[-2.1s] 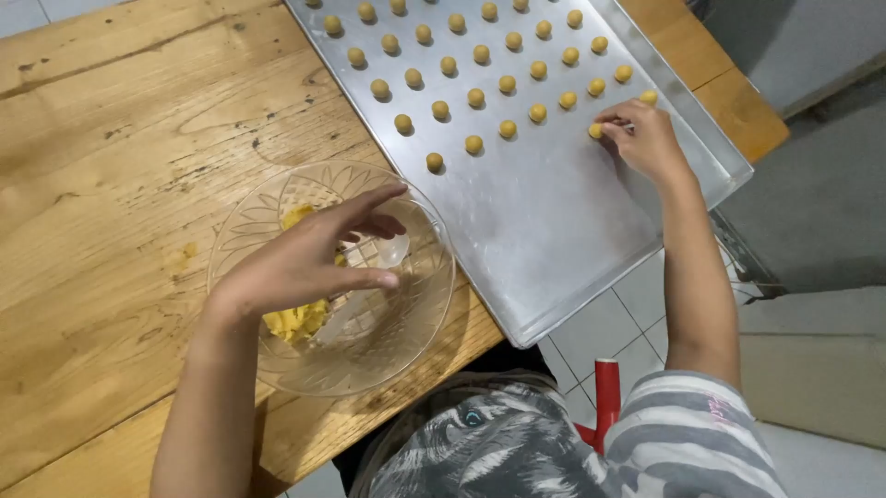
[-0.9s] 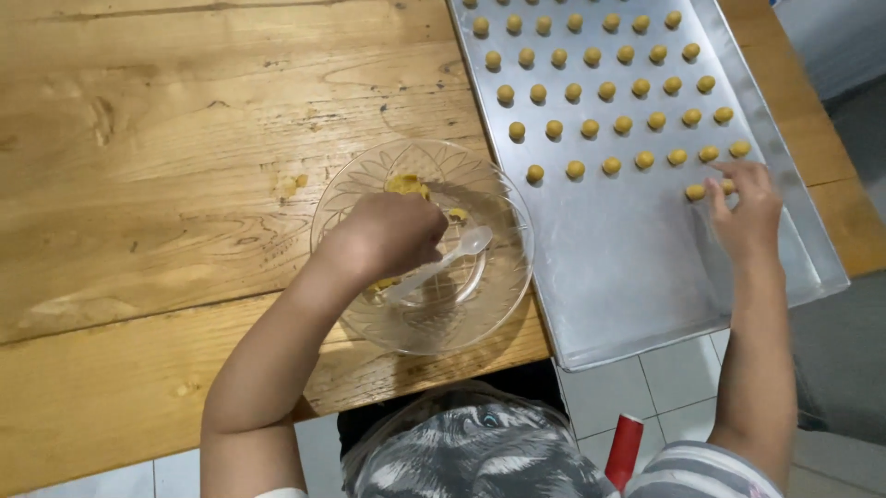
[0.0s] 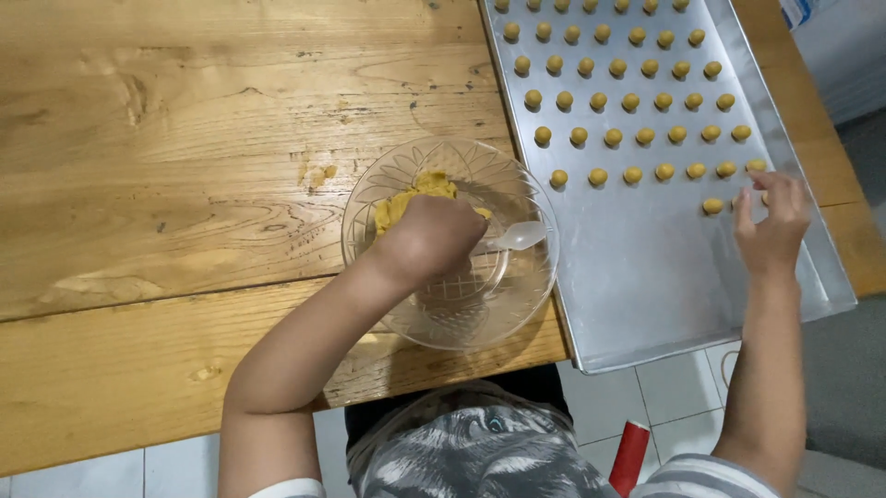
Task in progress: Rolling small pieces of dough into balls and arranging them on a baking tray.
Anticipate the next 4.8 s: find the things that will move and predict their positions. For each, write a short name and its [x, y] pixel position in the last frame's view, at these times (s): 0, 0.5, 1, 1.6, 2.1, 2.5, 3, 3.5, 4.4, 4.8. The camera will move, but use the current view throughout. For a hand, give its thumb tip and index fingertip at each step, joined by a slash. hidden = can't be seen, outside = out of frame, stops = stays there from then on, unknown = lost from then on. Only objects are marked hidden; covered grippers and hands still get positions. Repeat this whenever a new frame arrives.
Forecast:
translucent plastic spoon: [494, 245] [454, 138] [441, 137] stops
left hand: [437, 232]/[447, 252] [436, 178]/[426, 160] [429, 169]/[436, 155] stops
right hand: [746, 188]/[751, 174] [621, 199]/[610, 172] [489, 237]/[474, 211] [440, 212]/[445, 200] [442, 209]/[450, 200] [443, 208]/[450, 199] [441, 203]/[445, 197] [483, 202]/[473, 195] [472, 209]/[470, 196] [449, 201]/[449, 193]

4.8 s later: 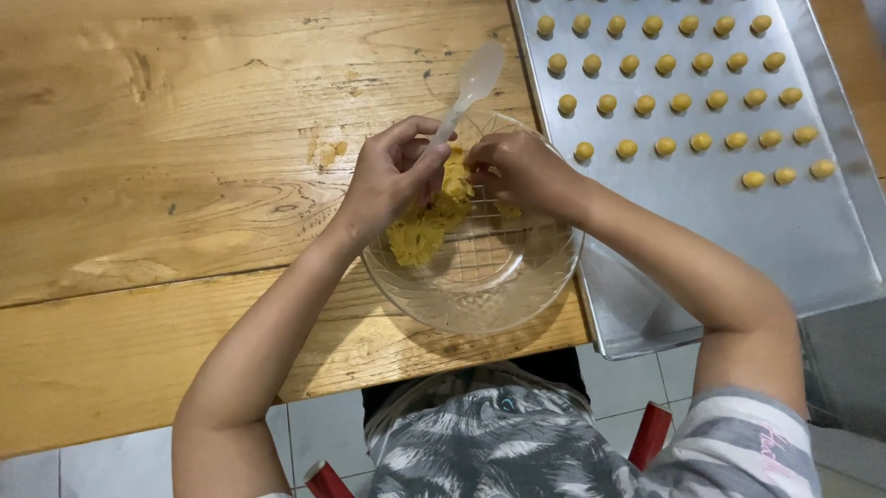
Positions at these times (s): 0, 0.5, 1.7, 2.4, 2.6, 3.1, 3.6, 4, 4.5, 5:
translucent plastic spoon: [457, 111] [459, 110] [463, 117] [463, 121] stops
small piece of yellow dough: hidden hidden hidden hidden hidden [509, 229] [512, 211] [515, 194] [533, 193] [532, 181]
right hand: [467, 181]/[467, 172] [481, 171]/[475, 169] [522, 213]/[508, 212] [515, 216]/[517, 218] [513, 213]/[517, 213] [521, 232]/[513, 226] [507, 237]/[503, 216] [528, 184]/[495, 179] [524, 200]/[502, 194] [533, 183]/[513, 175]

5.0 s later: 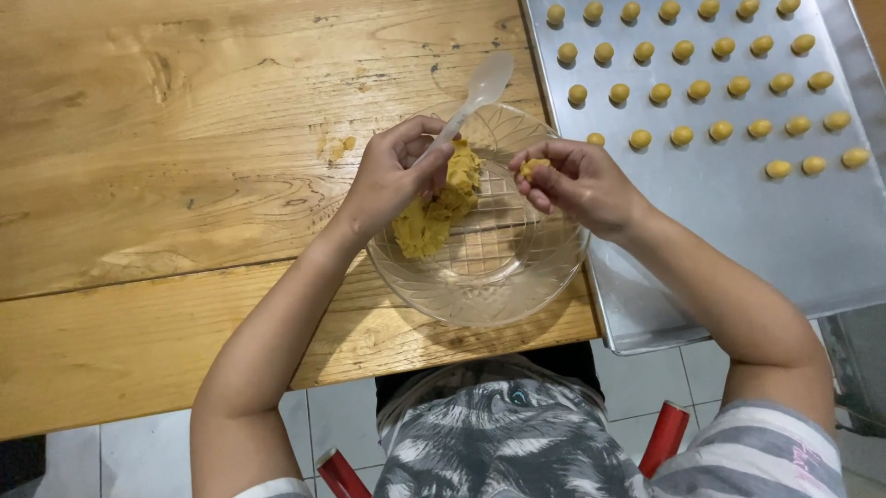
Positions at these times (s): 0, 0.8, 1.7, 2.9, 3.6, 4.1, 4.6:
small piece of yellow dough: [532, 169] [535, 160] [542, 158] [518, 200] [527, 180] [543, 152] [540, 152]
right hand: [533, 170]/[513, 163] [524, 168]/[520, 153] [527, 164]/[527, 152] [512, 204]/[512, 200] [524, 183]/[511, 169] [554, 148]/[523, 149] [550, 157]/[525, 146]

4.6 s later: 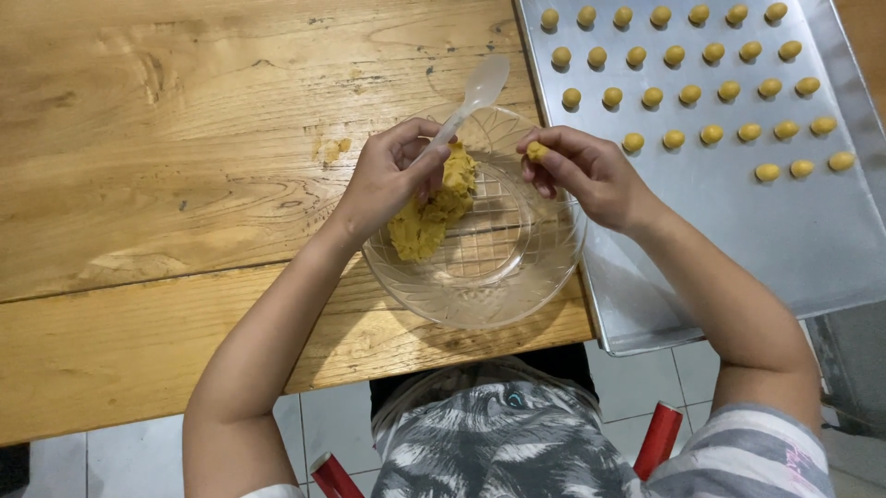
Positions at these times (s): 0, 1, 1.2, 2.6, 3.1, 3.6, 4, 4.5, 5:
translucent plastic spoon: [460, 116] [461, 119] [462, 120] [481, 170] [478, 177] [488, 184] [487, 180] stops
small piece of yellow dough: [537, 152] [548, 148] [550, 150] [535, 155] [525, 164] [528, 169] [528, 165] [530, 163] [522, 161]
left hand: [443, 152]/[456, 138] [445, 156]/[457, 142] [445, 156]/[457, 142] [467, 189]/[476, 182] [467, 194]/[478, 182] [468, 204]/[481, 192] stops
right hand: [547, 157]/[522, 146] [560, 149]/[528, 137] [551, 157]/[529, 147] [540, 154]/[536, 141] [514, 172]/[508, 143] [518, 175]/[507, 164] [515, 177]/[507, 156] [522, 167]/[511, 155] [531, 151]/[527, 146]

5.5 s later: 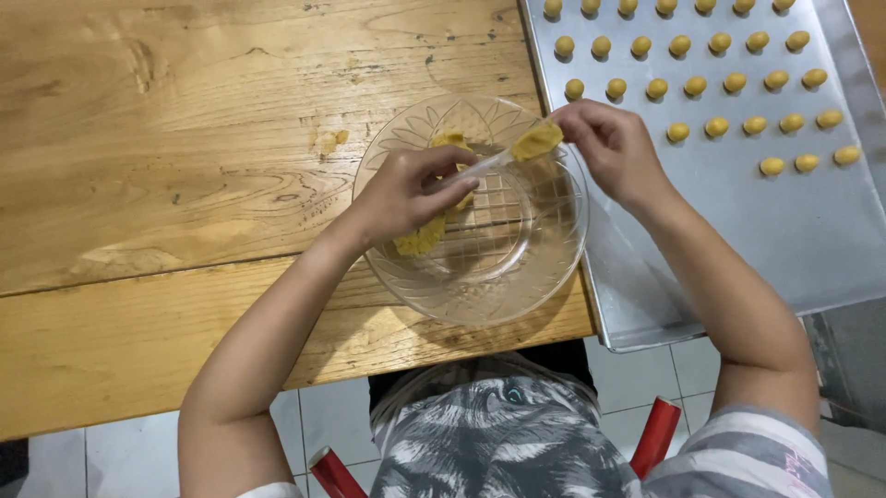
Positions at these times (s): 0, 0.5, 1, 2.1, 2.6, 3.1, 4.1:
translucent plastic spoon: [494, 162] [492, 160] [496, 165] [485, 233] stops
left hand: [473, 186]/[487, 170] [470, 181]/[482, 165] [475, 192]/[489, 176] [603, 155]/[577, 1] [505, 59]/[550, 49] [514, 120]/outside [481, 76]/[550, 36]
right hand: [561, 116]/[547, 124] [575, 132]/[540, 107] [534, 156]/[550, 114] [542, 157]/[551, 128] [468, 234]/[496, 99] [454, 259]/[376, 98] [449, 128]/[369, 18]

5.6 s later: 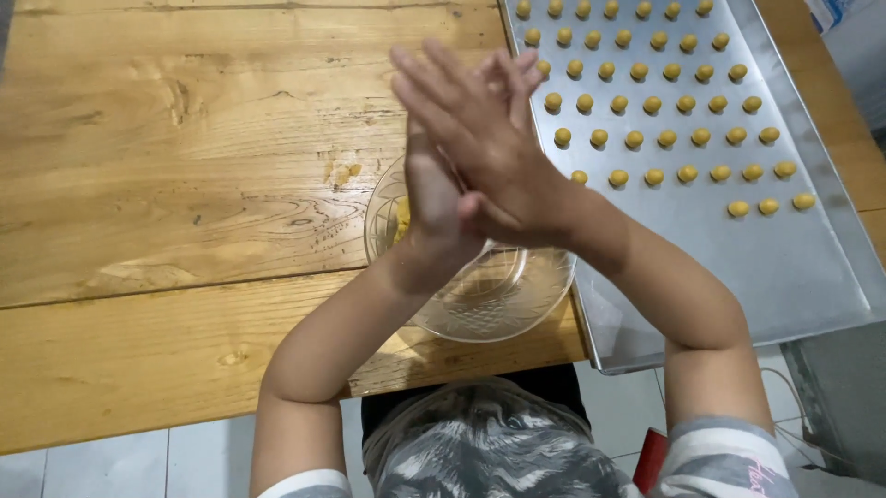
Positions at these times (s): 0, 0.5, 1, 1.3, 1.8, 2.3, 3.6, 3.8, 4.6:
small piece of yellow dough: hidden hidden hidden hidden [484, 164] [563, 140] [553, 177] [553, 176] [552, 185]
left hand: [432, 98]/[490, 48] [477, 141]/[534, 85] [471, 105]/[534, 67] [428, 99]/[467, 3] [461, 86]/[523, 73] [579, 155]/[600, 127] [567, 193]/[585, 141] [564, 189]/[585, 131] [565, 208]/[586, 143]
right hand: [458, 205]/[400, 89] [458, 187]/[395, 75] [466, 170]/[424, 54] [479, 180]/[435, 52] [482, 177]/[478, 140] [572, 140]/[570, 118] [536, 180]/[567, 142] [535, 184]/[572, 140] [529, 193]/[573, 152]

